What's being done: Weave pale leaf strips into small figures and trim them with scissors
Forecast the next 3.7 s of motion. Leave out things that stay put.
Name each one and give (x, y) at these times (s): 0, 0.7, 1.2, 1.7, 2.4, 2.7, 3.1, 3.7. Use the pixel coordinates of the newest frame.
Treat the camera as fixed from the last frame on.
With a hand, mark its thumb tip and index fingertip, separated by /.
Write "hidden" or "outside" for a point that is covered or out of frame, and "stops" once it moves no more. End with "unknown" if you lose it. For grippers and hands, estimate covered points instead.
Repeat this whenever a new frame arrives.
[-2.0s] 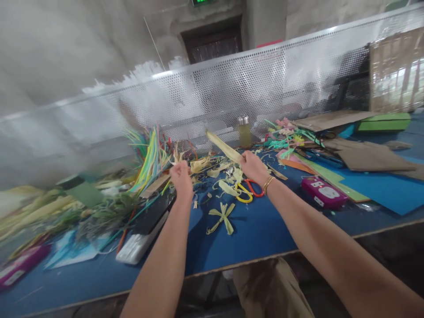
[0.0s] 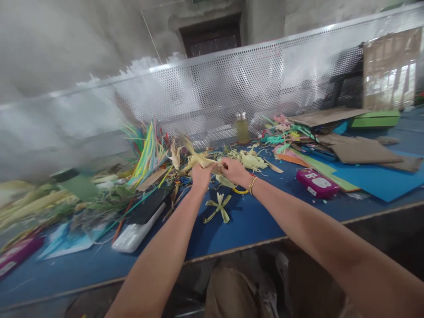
wide pale corn husk leaf: (200, 160) (202, 168) (202, 162) (202, 162) (214, 165) (213, 165) (208, 161) (191, 161)
left hand: (216, 163)/(213, 164) (178, 157)/(179, 165) (169, 156)/(179, 162) (222, 165)/(221, 165) (225, 173)/(224, 166) (222, 173)/(218, 158) (220, 167)/(218, 163) (200, 155)/(203, 164)
right hand: (219, 169)/(221, 171) (223, 169)/(224, 172) (229, 160)/(229, 165) (222, 165)/(227, 171) (225, 161)/(227, 167) (222, 160)/(228, 165) (222, 161)/(228, 166) (226, 184)/(226, 175)

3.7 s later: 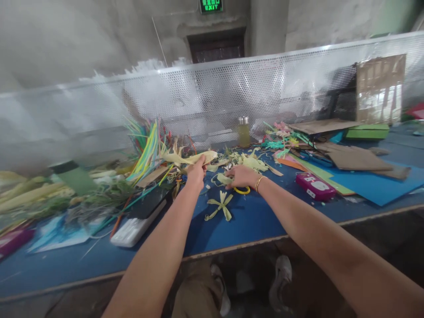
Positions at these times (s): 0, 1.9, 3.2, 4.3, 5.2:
wide pale corn husk leaf: (195, 159) hidden (192, 163) (192, 160) (213, 159)
scissors with yellow and red handles: (240, 187) (241, 179) (222, 170) (226, 168) (238, 155)
right hand: (228, 184)/(227, 175) (244, 183)/(241, 176) (213, 174)/(217, 171) (216, 168)/(218, 167) (227, 155)/(234, 150)

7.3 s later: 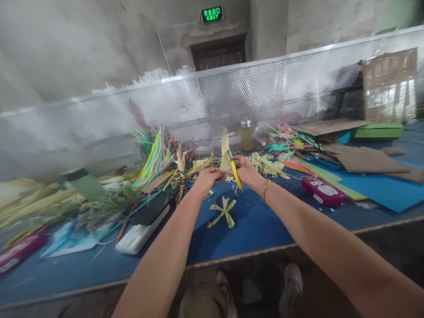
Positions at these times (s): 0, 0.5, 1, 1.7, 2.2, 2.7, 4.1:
wide pale corn husk leaf: (225, 155) (225, 155) (227, 156) (231, 156) (233, 161) (235, 152) (204, 171)
scissors with yellow and red handles: (233, 165) (235, 164) (234, 166) (239, 165) (248, 162) (246, 161) (232, 170)
left hand: (227, 173)/(223, 176) (228, 174)/(223, 177) (229, 173)/(223, 178) (223, 169)/(219, 173) (170, 160)/(172, 160) unknown
right hand: (225, 172)/(230, 161) (225, 170)/(231, 159) (223, 173)/(229, 162) (229, 171)/(234, 161) (239, 165)/(244, 160) (234, 161)/(243, 158) (222, 181)/(226, 169)

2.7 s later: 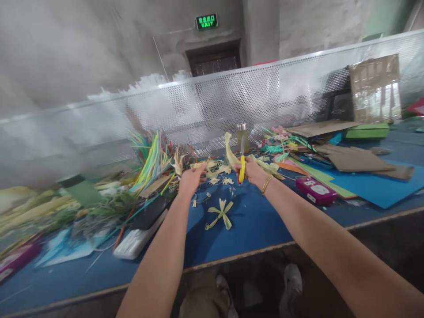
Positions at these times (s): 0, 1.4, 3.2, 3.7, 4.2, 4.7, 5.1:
wide pale corn husk leaf: (231, 155) (201, 174) (218, 164) (208, 166) (224, 170) (220, 165) (212, 161)
scissors with yellow and red handles: (242, 163) (229, 173) (248, 191) stops
right hand: (231, 164)/(239, 161) (220, 183)/(223, 171) (221, 181)/(224, 176) (224, 173)/(229, 172) (221, 178)/(226, 174) (223, 178)/(228, 172) (220, 181)/(219, 178)

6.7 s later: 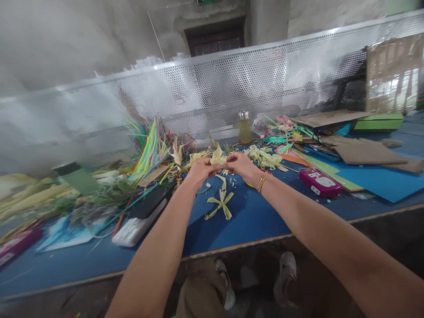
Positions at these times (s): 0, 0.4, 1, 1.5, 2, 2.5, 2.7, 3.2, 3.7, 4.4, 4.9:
wide pale corn husk leaf: (217, 156) (215, 154) (210, 150) (214, 151) (220, 151) (219, 150) (221, 153) (219, 162) (220, 154) (212, 152) (213, 151)
right hand: (224, 167)/(228, 161) (225, 166)/(230, 158) (221, 168)/(221, 166) (221, 167)/(222, 167) (224, 166)/(224, 167) (222, 163)/(227, 164) (221, 165)/(224, 163) (222, 168)/(226, 164) (222, 168)/(227, 164) (220, 168)/(220, 164) (220, 166)/(220, 166)

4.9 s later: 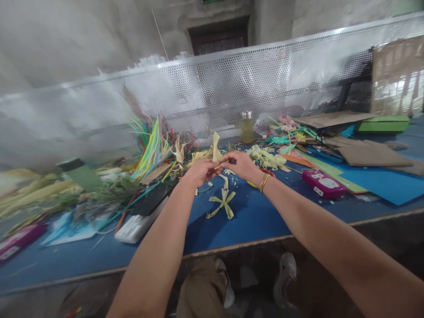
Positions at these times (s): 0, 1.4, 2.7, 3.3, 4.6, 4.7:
wide pale corn husk leaf: (216, 150) (221, 147) (219, 159) (213, 149) (219, 149) (219, 151)
right hand: (222, 165)/(222, 165) (223, 166)/(222, 165) (224, 166)/(227, 163) (221, 167)/(220, 165) (223, 162)/(228, 159) (223, 162)/(229, 156)

